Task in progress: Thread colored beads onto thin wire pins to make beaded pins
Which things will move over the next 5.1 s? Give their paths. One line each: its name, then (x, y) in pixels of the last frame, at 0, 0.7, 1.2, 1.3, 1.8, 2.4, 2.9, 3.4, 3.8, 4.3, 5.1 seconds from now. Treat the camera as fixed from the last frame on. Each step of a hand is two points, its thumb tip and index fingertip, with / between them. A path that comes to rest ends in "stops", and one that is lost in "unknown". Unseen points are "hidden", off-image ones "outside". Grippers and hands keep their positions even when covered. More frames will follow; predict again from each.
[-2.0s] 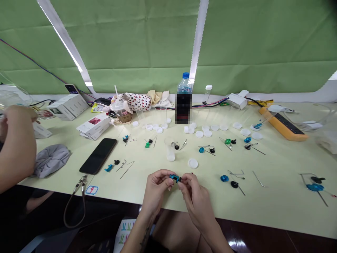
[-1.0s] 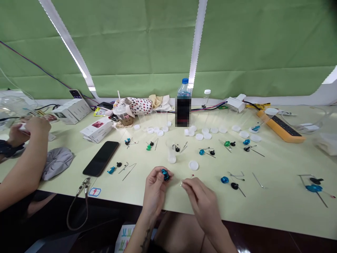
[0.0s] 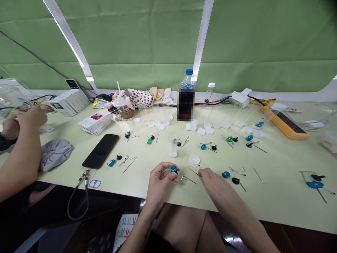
blue bead with black base: (174, 169) (181, 176) (181, 178) (181, 178) (183, 176) (177, 171) (174, 169) (174, 169) (176, 169) (175, 170) (179, 172)
bent wire pin with red tip: (194, 171) (186, 169) (185, 170) (184, 171) (181, 169) (172, 159) (170, 157) (170, 157) (170, 158) (171, 157) (180, 160)
left hand: (177, 172)/(176, 168) (184, 180)/(185, 175) (186, 182)/(184, 178) (187, 182)/(183, 178) (182, 178)/(188, 170) (181, 175)/(176, 169) (178, 173)/(177, 165) (176, 170)/(176, 166) (177, 171)/(176, 168) (177, 171)/(177, 169) (180, 174)/(180, 173)
right hand: (209, 178)/(200, 181) (190, 170)/(187, 175) (190, 170)/(187, 176) (189, 170)/(186, 176) (189, 170)/(183, 174) (195, 176)/(192, 180) (187, 179)/(185, 181) (193, 178)/(190, 179) (202, 179)/(191, 180) (198, 175)/(196, 173) (195, 176)/(193, 182)

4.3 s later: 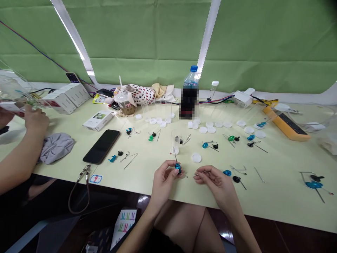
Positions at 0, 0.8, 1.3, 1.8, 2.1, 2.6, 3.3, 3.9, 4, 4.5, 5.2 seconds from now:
bent wire pin with red tip: (175, 154) (183, 157) (184, 157) (177, 154) (174, 154) (171, 154) (175, 153) (176, 155) (176, 156) (179, 157) (180, 159)
thin metal pin with hooked end: (194, 175) (190, 177) (190, 178) (189, 177) (188, 175) (186, 173) (183, 169) (183, 169) (184, 170) stops
right hand: (200, 173)/(198, 171) (197, 174)/(195, 179) (196, 175)/(193, 180) (195, 176)/(193, 181) (193, 174)/(191, 180) (190, 175)/(189, 179) (189, 174)/(184, 173) (191, 176)/(183, 171) (191, 177)/(183, 172) (193, 178)/(186, 172) (193, 177)/(186, 172)

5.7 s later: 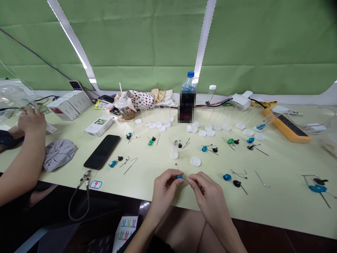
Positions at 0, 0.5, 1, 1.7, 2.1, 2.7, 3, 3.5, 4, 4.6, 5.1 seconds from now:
bent wire pin with red tip: (177, 168) (172, 174) (170, 172) (170, 171) (171, 170) (170, 172) (169, 172) (170, 171) (170, 170) (172, 169) (178, 169)
left hand: (182, 178)/(184, 176) (181, 181)/(186, 187) (181, 179)/(184, 185) (182, 180)/(185, 180) (182, 180)/(184, 180) (182, 180)/(185, 183) (182, 178)/(184, 183) (182, 180)/(184, 180) (182, 180)/(184, 182) (183, 180)/(185, 179) (184, 181)/(184, 179)
right hand: (191, 179)/(187, 184) (188, 181)/(186, 187) (206, 190)/(195, 182) (201, 187)/(193, 184) (200, 186)/(193, 185) (195, 184)/(191, 185) (199, 191)/(191, 183) (201, 186)/(193, 189) (196, 182)/(196, 193) (202, 190)/(192, 182) (196, 185)/(191, 179)

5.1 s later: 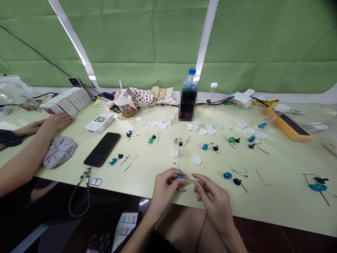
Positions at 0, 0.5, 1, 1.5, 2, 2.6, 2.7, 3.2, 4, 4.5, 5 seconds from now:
bent wire pin with red tip: (179, 167) (171, 169) (176, 169) (172, 167) (174, 167) (173, 169) (174, 169) (174, 168) (175, 168) (173, 169) (173, 170)
right hand: (197, 183)/(192, 176) (198, 186)/(193, 178) (201, 184)/(193, 184) (199, 185)/(192, 174) (205, 185)/(191, 179) (202, 184)/(190, 179) (202, 184)/(190, 179) (196, 184)/(189, 176) (197, 185)/(191, 178) stops

